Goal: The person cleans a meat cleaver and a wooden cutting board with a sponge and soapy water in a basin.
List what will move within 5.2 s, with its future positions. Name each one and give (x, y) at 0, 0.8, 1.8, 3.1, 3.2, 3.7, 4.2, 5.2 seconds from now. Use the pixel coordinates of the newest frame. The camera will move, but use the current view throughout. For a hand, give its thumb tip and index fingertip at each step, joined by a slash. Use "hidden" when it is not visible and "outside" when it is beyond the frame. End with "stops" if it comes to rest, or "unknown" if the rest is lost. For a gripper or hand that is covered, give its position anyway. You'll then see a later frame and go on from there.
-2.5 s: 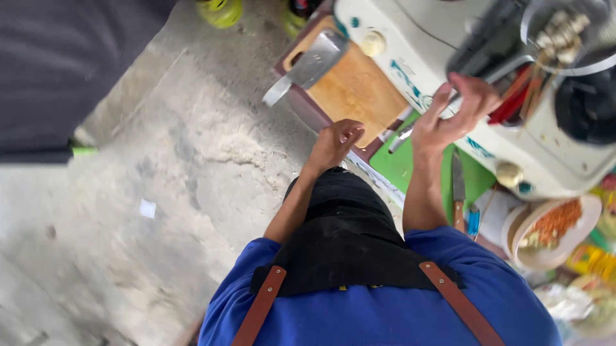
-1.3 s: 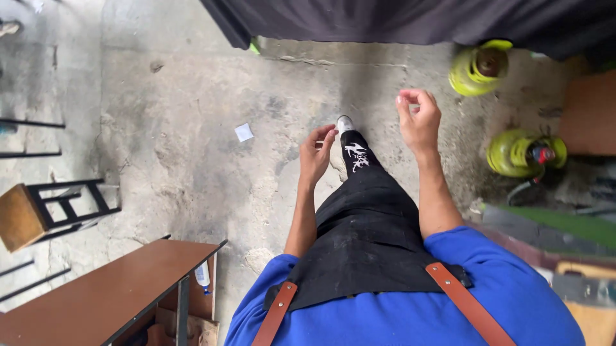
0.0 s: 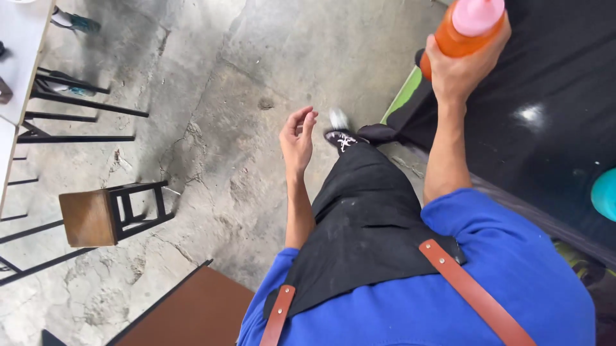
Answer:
orange squeeze bottle with pink cap: (462, 37) outside outside outside outside outside outside outside
left hand: (311, 114)/(311, 107) outside outside outside outside outside outside outside
right hand: (430, 44)/(491, 15) outside outside outside outside outside outside outside

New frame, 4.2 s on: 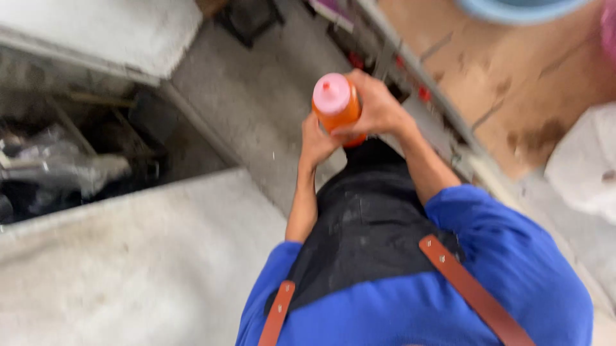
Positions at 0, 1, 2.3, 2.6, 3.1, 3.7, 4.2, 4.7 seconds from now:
orange squeeze bottle with pink cap: (338, 109) (559, 44) (547, 48) stops
left hand: (358, 132)/(343, 104) outside outside outside outside outside outside outside
right hand: (337, 141)/(338, 92) (541, 13)/(605, 8) outside outside outside outside outside outside

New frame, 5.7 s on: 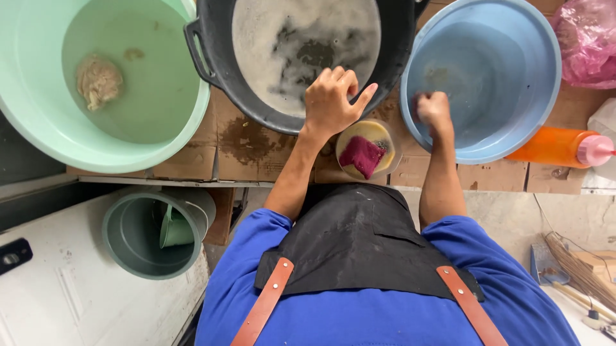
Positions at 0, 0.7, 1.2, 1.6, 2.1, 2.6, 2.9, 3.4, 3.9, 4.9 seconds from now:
small plastic soap bowl with pink sponge: (367, 150) (367, 150) (367, 150) (367, 150) (367, 150) (367, 150) (368, 149) (418, 179) (506, 200) (583, 167)
left hand: (371, 86)/(349, 97) (349, 69)/(347, 80) (363, 95)/(353, 70) (340, 67)/(336, 82) (371, 103)/(365, 103) (366, 152)/(366, 148) (354, 159)/(349, 147) (413, 189)/(410, 175) (513, 199)/(518, 183) (500, 204)/(503, 194)
right hand: (422, 92)/(418, 98) (340, 57)/(316, 57) (338, 69)/(307, 54) (349, 95)/(341, 105) (440, 112)/(444, 99) (437, 163)/(432, 165) (413, 170)/(411, 171) (462, 195)/(458, 198) (542, 231)/(531, 224) (571, 188)/(597, 195)

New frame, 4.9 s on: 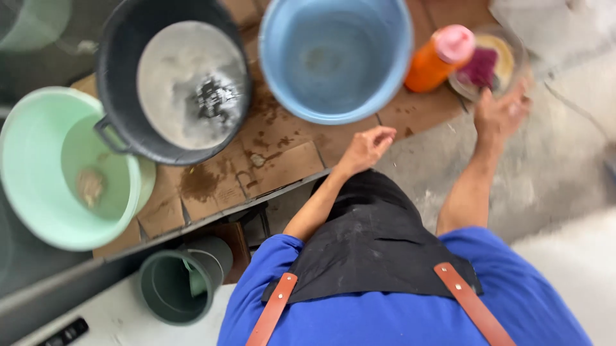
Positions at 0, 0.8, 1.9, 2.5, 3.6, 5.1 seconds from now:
orange squeeze bottle with pink cap: (436, 61) (446, 85) outside outside outside outside
left hand: (390, 139)/(393, 129) (401, 140)/(398, 112) outside outside outside outside
right hand: (484, 89)/(513, 82) (423, 88)/(469, 68) outside outside outside outside

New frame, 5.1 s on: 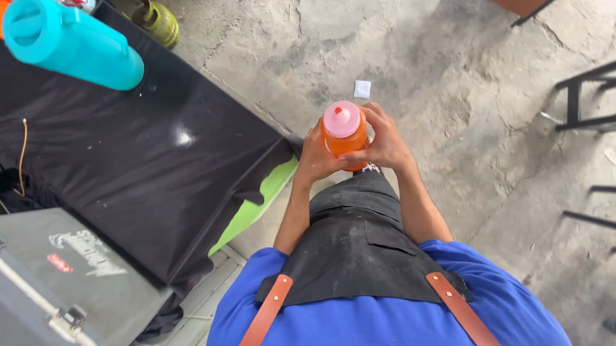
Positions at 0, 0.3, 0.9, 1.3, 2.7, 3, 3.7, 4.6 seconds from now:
orange squeeze bottle with pink cap: (346, 135) (336, 56) outside outside outside outside outside outside
left hand: (361, 156)/(343, 116) (351, 84)/(327, 60) (313, 6)/outside outside outside outside outside outside
right hand: (340, 159)/(347, 113) (335, 98)/(326, 48) (299, 16)/outside outside outside outside outside outside

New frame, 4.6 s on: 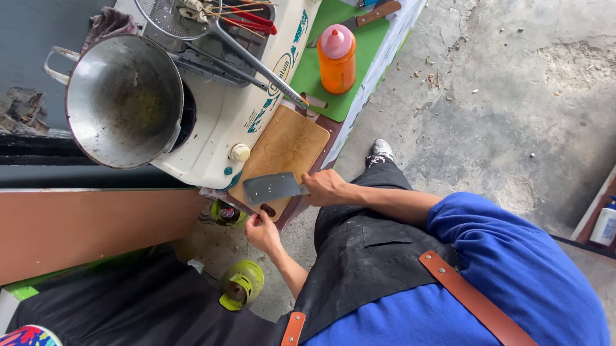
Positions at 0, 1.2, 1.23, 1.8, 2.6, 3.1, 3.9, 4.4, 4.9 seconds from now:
steel meat cleaver: (276, 187) (289, 167) (288, 167) (286, 167) (313, 152) (340, 149) (364, 217) (406, 339) outside
wooden cutting board: (283, 159) (278, 171) (277, 172) (281, 176) (300, 173) (327, 188) (355, 227) (396, 307) outside
left hand: (262, 209)/(257, 215) (247, 213)/(262, 215) (247, 214)/(262, 215) (254, 212)/(264, 206) (291, 248)/(288, 245) (325, 262)/(321, 261) (352, 270)/(348, 274) (406, 302)/(402, 307) outside
right hand: (309, 197)/(307, 181) (313, 183)/(324, 185) (313, 183)/(325, 184) (310, 182)/(324, 186) (322, 176)/(330, 177) (342, 177)/(347, 176) (361, 217)/(367, 212) (397, 275)/(396, 260) outside

